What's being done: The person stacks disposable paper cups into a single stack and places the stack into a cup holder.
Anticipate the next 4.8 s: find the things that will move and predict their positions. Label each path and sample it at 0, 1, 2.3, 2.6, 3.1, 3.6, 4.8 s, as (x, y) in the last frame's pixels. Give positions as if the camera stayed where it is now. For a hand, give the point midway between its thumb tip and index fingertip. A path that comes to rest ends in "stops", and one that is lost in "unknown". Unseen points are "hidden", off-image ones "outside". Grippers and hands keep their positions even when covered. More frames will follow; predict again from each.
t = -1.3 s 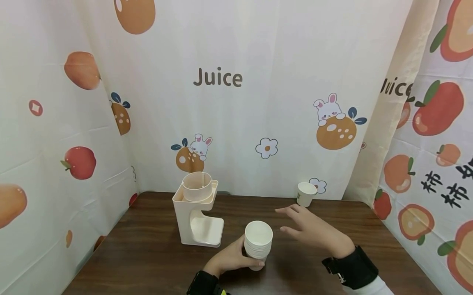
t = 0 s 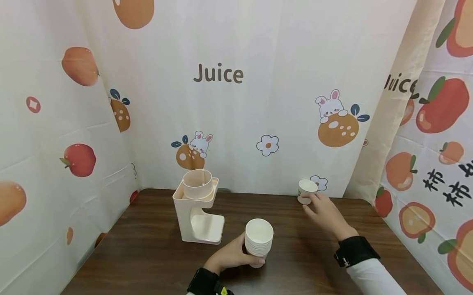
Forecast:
white paper cup with green print: (307, 191) (307, 191) (303, 195) (303, 198) (299, 203) (291, 211) (283, 212)
right hand: (304, 203) (304, 186) (299, 187) (298, 190) (293, 196) (286, 205) (274, 208)

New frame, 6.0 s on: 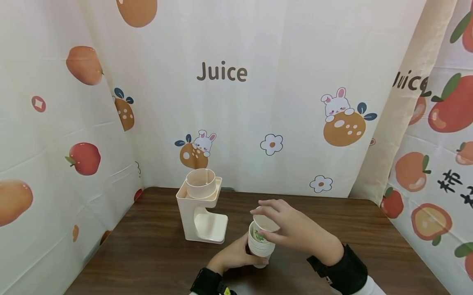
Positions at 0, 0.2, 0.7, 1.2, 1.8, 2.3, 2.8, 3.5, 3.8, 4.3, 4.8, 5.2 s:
stack of white paper cups: (260, 247) (260, 248) (259, 249) (259, 248) (262, 244) (261, 242) (260, 242) (260, 242) (260, 240) (262, 230) (262, 222) (261, 216)
white paper cup with green print: (263, 229) (261, 233) (259, 237) (260, 235) (262, 232) (261, 231) (261, 231) (261, 231) (261, 229) (264, 219) (265, 210) (264, 204)
left hand: (266, 248) (266, 247) (266, 247) (266, 247) (266, 246) (261, 246) (256, 246) (256, 246) (255, 244) (256, 233) (255, 225) (254, 218)
right hand: (257, 226) (255, 231) (251, 238) (253, 237) (263, 235) (264, 243) (262, 244) (262, 244) (263, 242) (265, 233) (265, 227) (265, 220)

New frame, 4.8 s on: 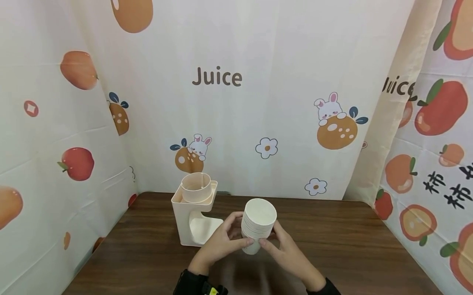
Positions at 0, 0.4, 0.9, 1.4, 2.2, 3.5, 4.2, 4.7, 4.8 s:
stack of white paper cups: (257, 225) (257, 219) (241, 197) (220, 171) (198, 160) (196, 177) stops
white paper cup with green print: (260, 213) (260, 207) (243, 184) (221, 157) (198, 147) (195, 166) (193, 168) (195, 171) (194, 172)
left hand: (251, 228) (250, 221) (234, 202) (214, 177) (191, 163) (189, 181) stops
right hand: (261, 230) (260, 223) (247, 200) (225, 174) (203, 162) (203, 180) stops

